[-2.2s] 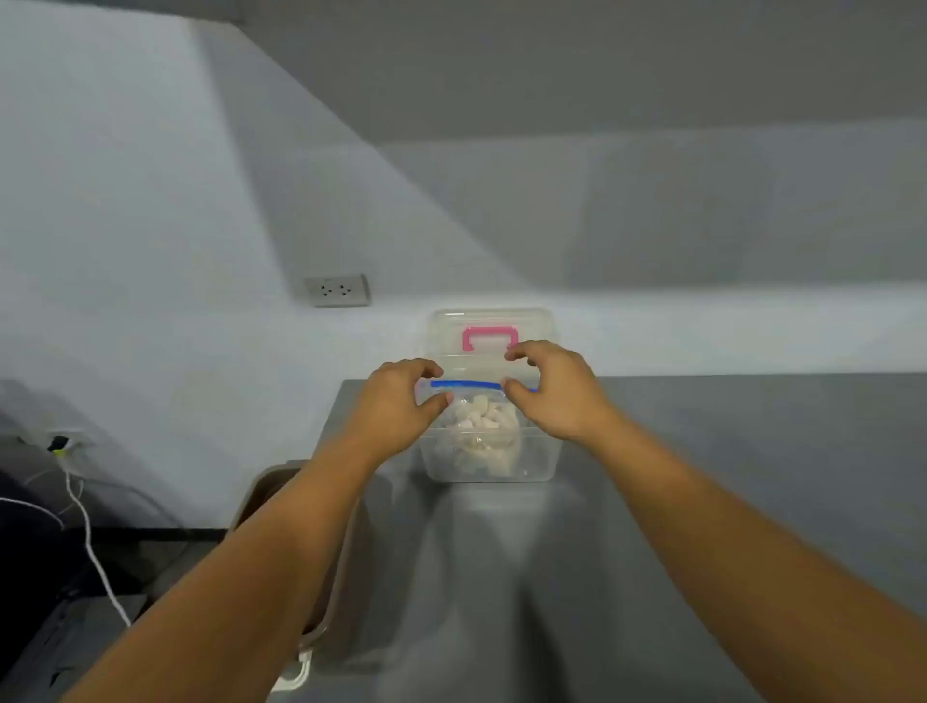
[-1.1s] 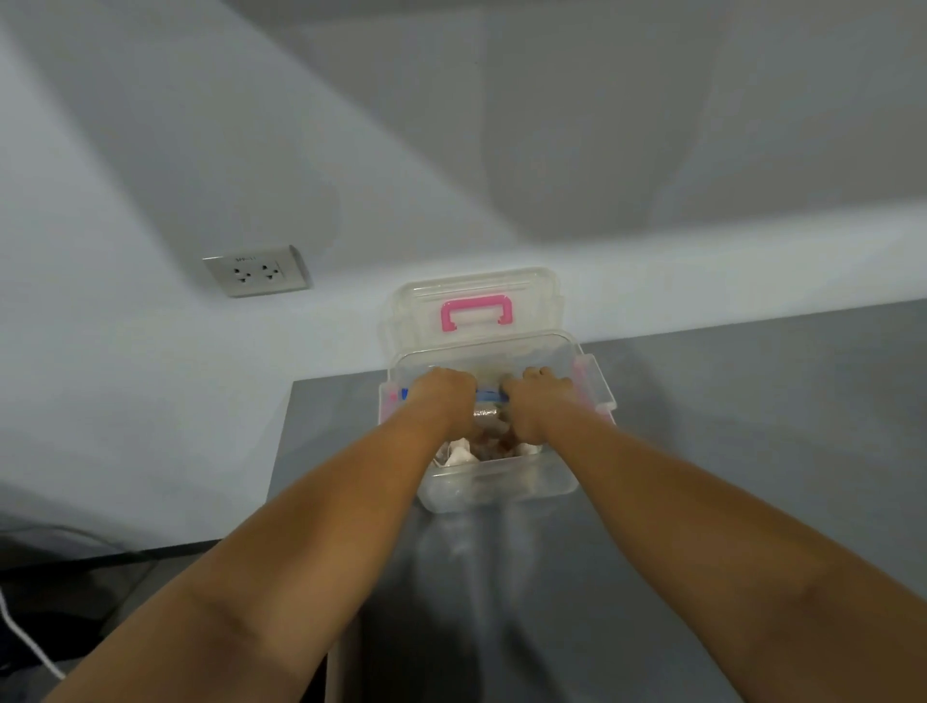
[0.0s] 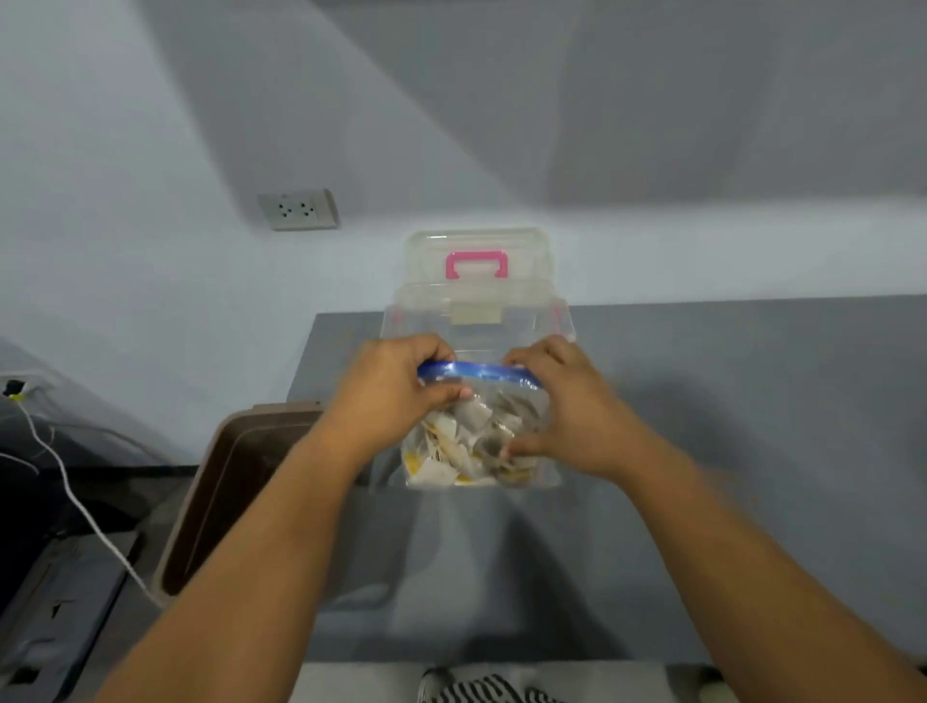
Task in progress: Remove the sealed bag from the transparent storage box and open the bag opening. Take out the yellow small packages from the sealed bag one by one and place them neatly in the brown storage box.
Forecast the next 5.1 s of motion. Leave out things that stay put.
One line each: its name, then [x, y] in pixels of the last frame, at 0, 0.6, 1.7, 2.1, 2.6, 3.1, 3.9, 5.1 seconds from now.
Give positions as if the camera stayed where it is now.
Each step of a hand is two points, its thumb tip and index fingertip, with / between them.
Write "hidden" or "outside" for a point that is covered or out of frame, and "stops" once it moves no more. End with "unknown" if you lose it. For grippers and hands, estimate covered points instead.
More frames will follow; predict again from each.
clear zip bag with blue seal: [475, 428] [491, 495] [510, 502] [507, 499] [492, 492] [494, 488] [480, 495] [477, 519]
left hand: [465, 397]/[451, 379] [478, 484]/[459, 460] [551, 455]/[553, 447] [520, 452]/[522, 450] [400, 445]/[398, 444] [492, 430]/[494, 425] [425, 463]/[444, 466] [471, 482]/[479, 500]
right hand: [504, 455]/[503, 363] [521, 476]/[527, 445] [562, 458]/[557, 457] [570, 451]/[568, 454] [584, 439]/[582, 442] [570, 432]/[570, 430] [523, 461]/[514, 455] [505, 484]/[499, 490]

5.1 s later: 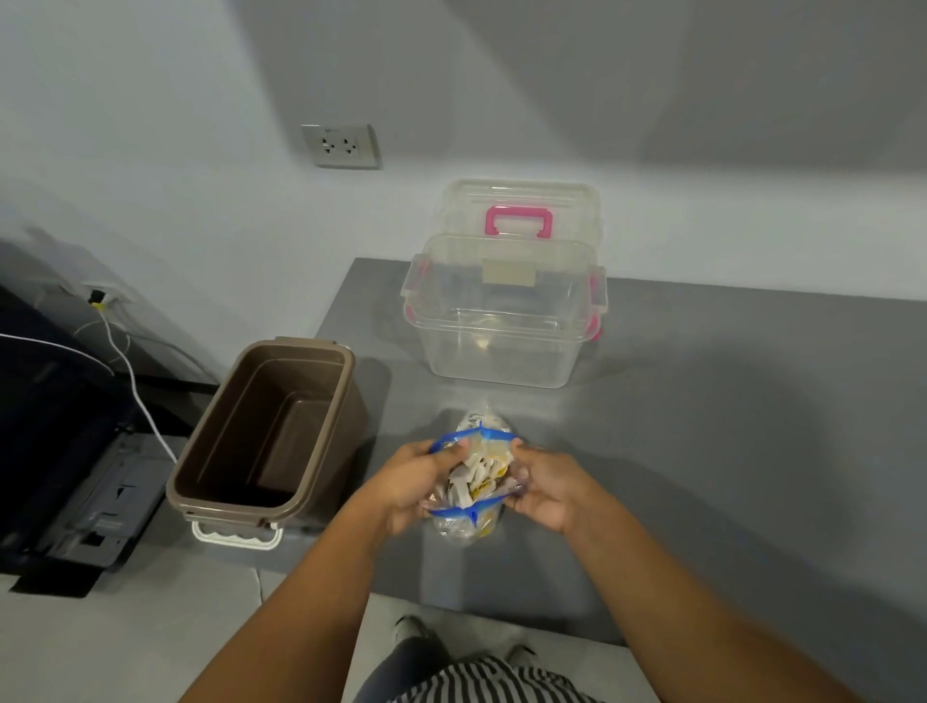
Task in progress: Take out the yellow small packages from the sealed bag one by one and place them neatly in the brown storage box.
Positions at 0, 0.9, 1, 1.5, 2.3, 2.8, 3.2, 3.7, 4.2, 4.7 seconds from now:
clear zip bag with blue seal: [474, 480] [454, 468] [454, 467] [454, 472] [451, 466] [430, 458] [410, 451] [391, 452] [393, 461] [396, 466]
small yellow and white packet: hidden hidden hidden hidden [447, 469] [381, 367] [305, 383] [334, 398] stops
left hand: [469, 442]/[476, 462] [443, 415]/[439, 426] [441, 413]/[436, 402] [458, 475]/[456, 465] [436, 449]/[462, 448] [364, 366]/[369, 353] [288, 367]/[295, 370] [314, 385]/[328, 393] [311, 391]/[326, 393] [327, 364]/[329, 361]
right hand: [506, 450]/[499, 455] [486, 443]/[472, 453] [488, 442]/[472, 452] [484, 440]/[471, 452] [480, 437]/[467, 446] [461, 426]/[448, 432] [445, 418]/[437, 425] [427, 419]/[417, 426] [428, 432]/[420, 439] [433, 437]/[423, 450]

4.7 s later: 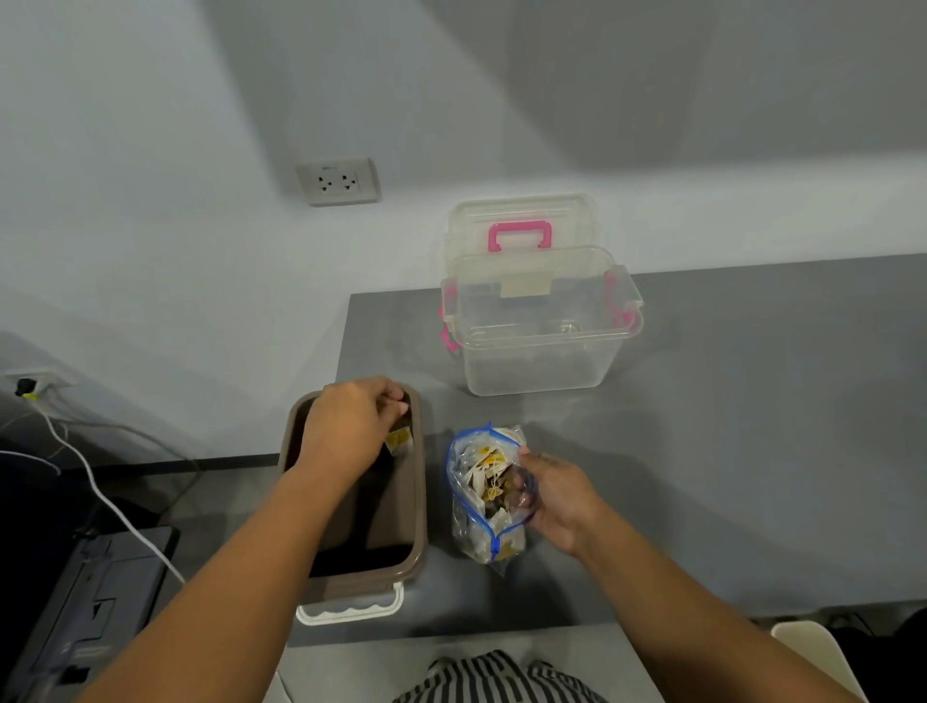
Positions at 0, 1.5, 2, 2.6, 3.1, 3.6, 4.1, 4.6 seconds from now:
clear zip bag with blue seal: [490, 493] [523, 521] [520, 522] [515, 522] [511, 518] [506, 507] [505, 509] [493, 498]
small yellow and white packet: hidden hidden [523, 494] [515, 479] [513, 473] [497, 438] [492, 452] [399, 402]
left hand: [399, 403]/[400, 400] [519, 478]/[522, 481] [526, 510]/[529, 476] [535, 487]/[527, 481] [522, 480]/[543, 457] [506, 446]/[511, 430] [495, 456]/[509, 434] [391, 415]/[394, 405]
right hand: [518, 456]/[514, 469] [545, 459]/[538, 486] [544, 455]/[517, 474] [538, 456]/[513, 473] [536, 454]/[514, 474] [531, 445]/[524, 472] [528, 447]/[514, 472] [517, 442]/[523, 467]

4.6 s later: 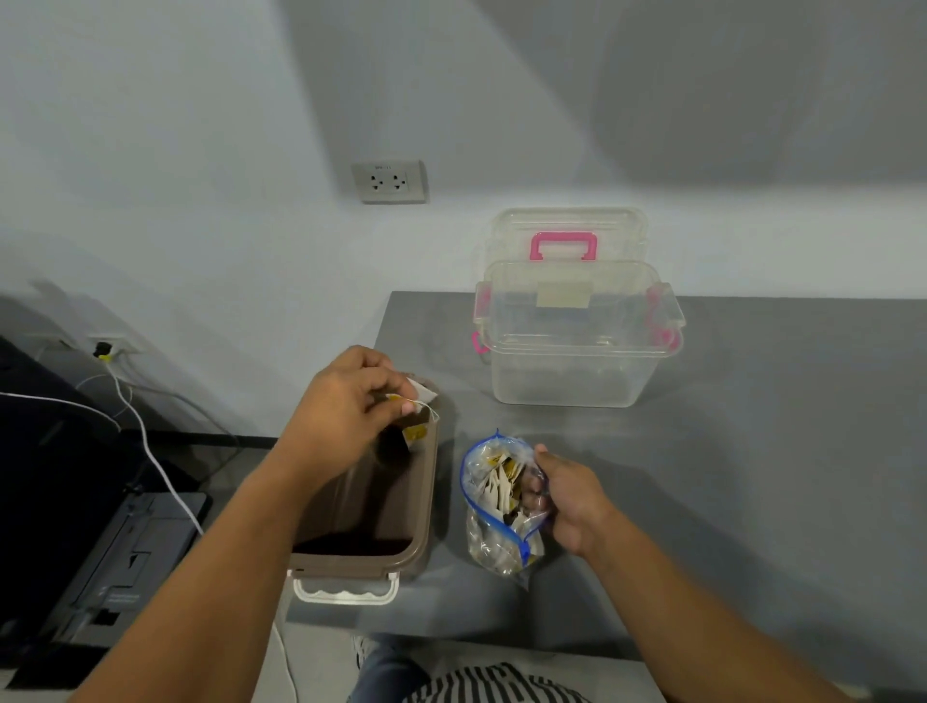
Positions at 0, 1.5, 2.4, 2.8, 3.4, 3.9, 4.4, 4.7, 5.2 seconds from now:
clear zip bag with blue seal: [503, 506] [496, 501] [495, 501] [492, 501] [500, 509] [521, 520] [521, 524] [513, 518] [498, 503]
small yellow and white packet: [416, 394] [416, 440] [417, 431] [413, 440] stops
small yellow and white packet: hidden hidden hidden hidden hidden [512, 487] [519, 473] [513, 467] [401, 375]
left hand: [407, 406]/[411, 396] [408, 441]/[414, 439] [415, 441]/[397, 443] [402, 438]/[385, 445] [509, 454]/[501, 461] [503, 492]/[511, 473] [516, 477]/[522, 457] [501, 444]/[514, 430] [402, 377]/[397, 377]
right hand: [534, 452]/[537, 478] [530, 452]/[528, 481] [529, 454]/[526, 489] [518, 456]/[507, 475] [529, 509]/[514, 500] [564, 515]/[545, 504] [555, 499]/[530, 499] [547, 503]/[528, 497] [531, 494]/[511, 489]

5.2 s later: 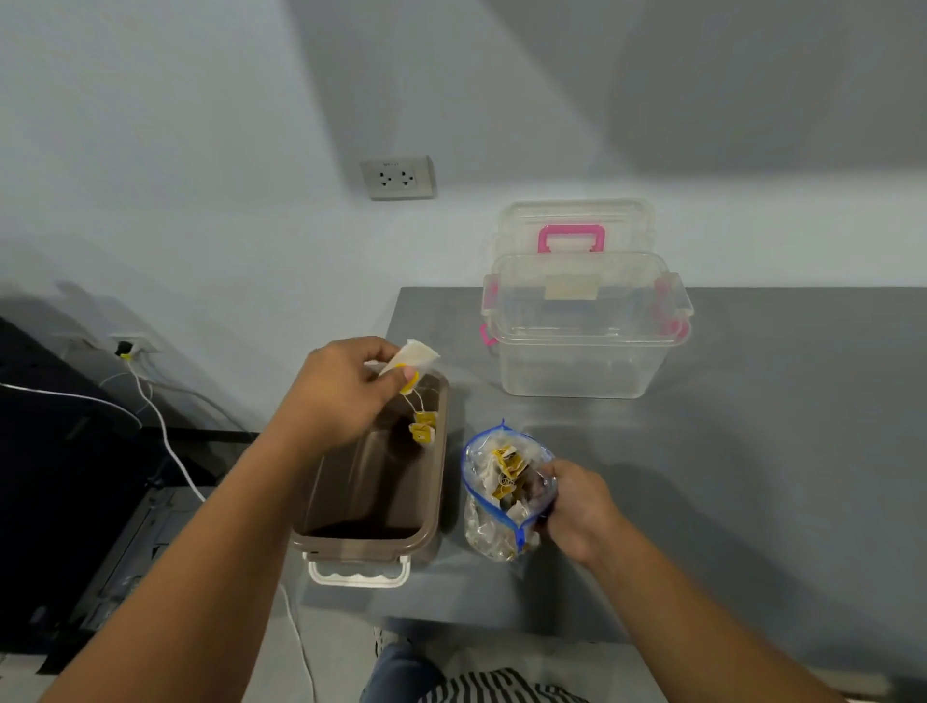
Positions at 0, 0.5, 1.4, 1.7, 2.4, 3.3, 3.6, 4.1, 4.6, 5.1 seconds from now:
clear zip bag with blue seal: [507, 491] [500, 491] [499, 488] [499, 488] [499, 488] [517, 508] [523, 507] [517, 507] [526, 506] [509, 497]
small yellow and white packet: [410, 364] [404, 431] [425, 438] [425, 436] [428, 430] [426, 437] stops
small yellow and white packet: hidden hidden hidden hidden hidden hidden hidden [530, 460] [521, 429] [408, 407]
left hand: [411, 366]/[406, 366] [393, 440]/[395, 431] [405, 421]/[416, 424] [407, 430]/[401, 434] [423, 445]/[411, 439] [513, 476]/[520, 453] [521, 471]/[516, 472] [517, 451]/[530, 440] [510, 429]/[509, 424] [401, 408]/[403, 400]
right hand: [540, 482]/[520, 478] [533, 481]/[516, 481] [531, 477]/[513, 482] [534, 475]/[514, 479] [532, 474]/[513, 479] [558, 496]/[535, 487] [563, 482]/[542, 482] [548, 474]/[540, 478] [561, 476]/[545, 473] [543, 448]/[536, 461]

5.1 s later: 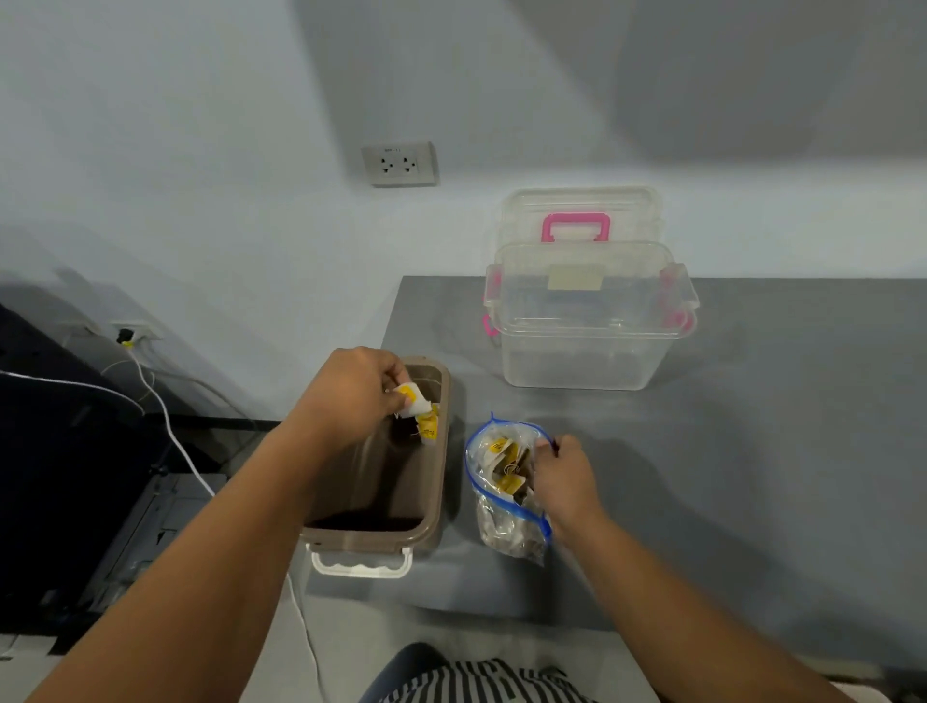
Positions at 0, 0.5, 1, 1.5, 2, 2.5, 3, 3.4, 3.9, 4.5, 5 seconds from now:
clear zip bag with blue seal: [510, 488] [493, 480] [494, 480] [495, 481] [499, 484] stops
small yellow and white packet: [410, 399] [419, 434] hidden hidden hidden [434, 464] [430, 459] [426, 467] [425, 448] [430, 448] [432, 439]
left hand: [403, 400]/[405, 392] [407, 429]/[414, 432] [408, 417]/[421, 418] [413, 422]/[421, 417] [393, 464]/[392, 459] [412, 464]/[411, 459] [424, 453]/[411, 447] [415, 471]/[417, 477] [420, 448]/[426, 450] [408, 431]/[411, 432] [413, 446]/[405, 440]

